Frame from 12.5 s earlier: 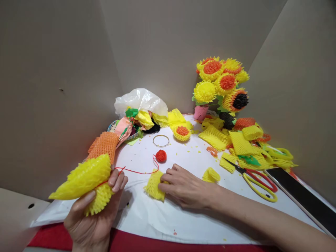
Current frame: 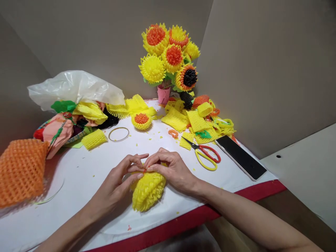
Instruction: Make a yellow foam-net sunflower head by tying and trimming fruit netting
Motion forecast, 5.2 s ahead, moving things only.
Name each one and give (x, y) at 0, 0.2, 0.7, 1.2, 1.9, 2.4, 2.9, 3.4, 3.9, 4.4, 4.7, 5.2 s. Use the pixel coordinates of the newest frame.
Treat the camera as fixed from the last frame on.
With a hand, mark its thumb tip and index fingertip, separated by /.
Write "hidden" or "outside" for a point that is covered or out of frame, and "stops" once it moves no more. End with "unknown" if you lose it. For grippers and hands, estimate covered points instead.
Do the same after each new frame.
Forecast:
yellow foam-net flower head: (148, 190) (146, 193) (141, 200) (140, 197) (141, 194) (137, 189) (132, 190) stops
red yarn strand: (144, 171) (142, 173) (141, 177) (142, 175) (146, 177) (142, 172) (114, 173) (114, 179) (129, 174) (137, 169) (129, 172) (131, 173)
left hand: (142, 171)/(144, 168) (141, 172)/(142, 169) (140, 176)/(139, 176) (137, 176)/(136, 179) (135, 179)/(141, 183) (130, 174)/(132, 177) (119, 173)/(113, 179) (115, 176)/(111, 186) (130, 166)/(127, 173) (136, 165)/(131, 168) (134, 171)/(132, 174) (137, 174)/(132, 174)
right hand: (148, 167)/(145, 170) (145, 171)/(143, 176) (144, 174)/(140, 178) (142, 173)/(142, 177) (145, 166)/(145, 172) (145, 161)/(147, 163) (140, 175)/(135, 182) (141, 175)/(136, 183) (139, 176)/(136, 185) (137, 164)/(138, 169) (127, 169)/(128, 172) (126, 168)/(125, 171)

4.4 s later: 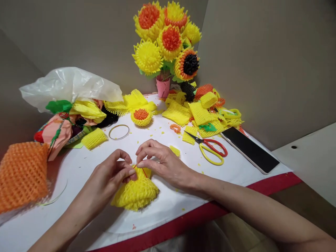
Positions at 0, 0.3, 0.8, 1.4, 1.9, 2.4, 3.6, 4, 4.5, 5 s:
red yarn strand: (138, 168) (129, 171) (131, 172) (134, 174) (134, 178) (138, 174) (136, 177) (136, 179) (136, 182) (138, 179)
left hand: (136, 164)/(132, 167) (135, 171)/(134, 173) (138, 173)/(134, 173) (133, 170)/(130, 178) (136, 174)/(129, 180) (129, 178)/(137, 181) (126, 181)/(129, 184) (122, 184)/(125, 187) (125, 187)/(127, 189) (130, 176)/(127, 178)
right hand: (137, 163)/(138, 168) (127, 169)/(128, 172) (126, 168)/(125, 172) (137, 173)/(137, 174) (137, 176)/(136, 177) (142, 169)/(133, 171) (147, 170)/(145, 175) (147, 175)/(145, 182) (152, 176)/(153, 185) (148, 172)/(147, 177)

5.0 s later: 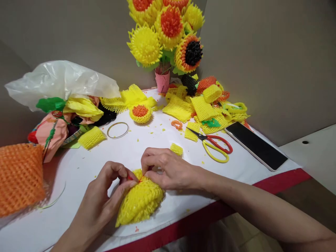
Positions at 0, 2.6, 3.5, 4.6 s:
yellow foam-net flower head: (139, 199) (139, 206) (136, 217) (138, 208)
red yarn strand: (139, 181) (135, 187) (135, 191) (135, 188)
left hand: (130, 178)/(126, 180) (134, 182)/(130, 194) (132, 186)/(132, 192) (129, 187)/(124, 185)
right hand: (149, 173)/(148, 179) (139, 184)/(135, 185) (135, 191)/(134, 188) (142, 182)/(141, 187)

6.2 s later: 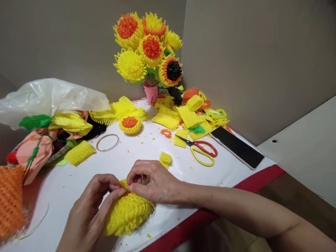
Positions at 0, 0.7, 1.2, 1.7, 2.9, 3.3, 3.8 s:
yellow foam-net flower head: (129, 212) (124, 214) (127, 217) (125, 220) (124, 218) (125, 218) (127, 217)
red yarn strand: (125, 189) (123, 195) hidden hidden hidden hidden (126, 197)
left hand: (119, 188)/(117, 188) (119, 193)/(118, 198) (124, 195)/(123, 199) (122, 196)/(121, 204) (123, 191)/(119, 206) (127, 195)/(116, 204) (124, 194)/(118, 207)
right hand: (132, 187)/(130, 190) (129, 191)/(128, 196) (125, 195)/(123, 199) (128, 191)/(117, 197) (128, 198)/(128, 196) (131, 203)/(129, 197) (131, 192)/(123, 188)

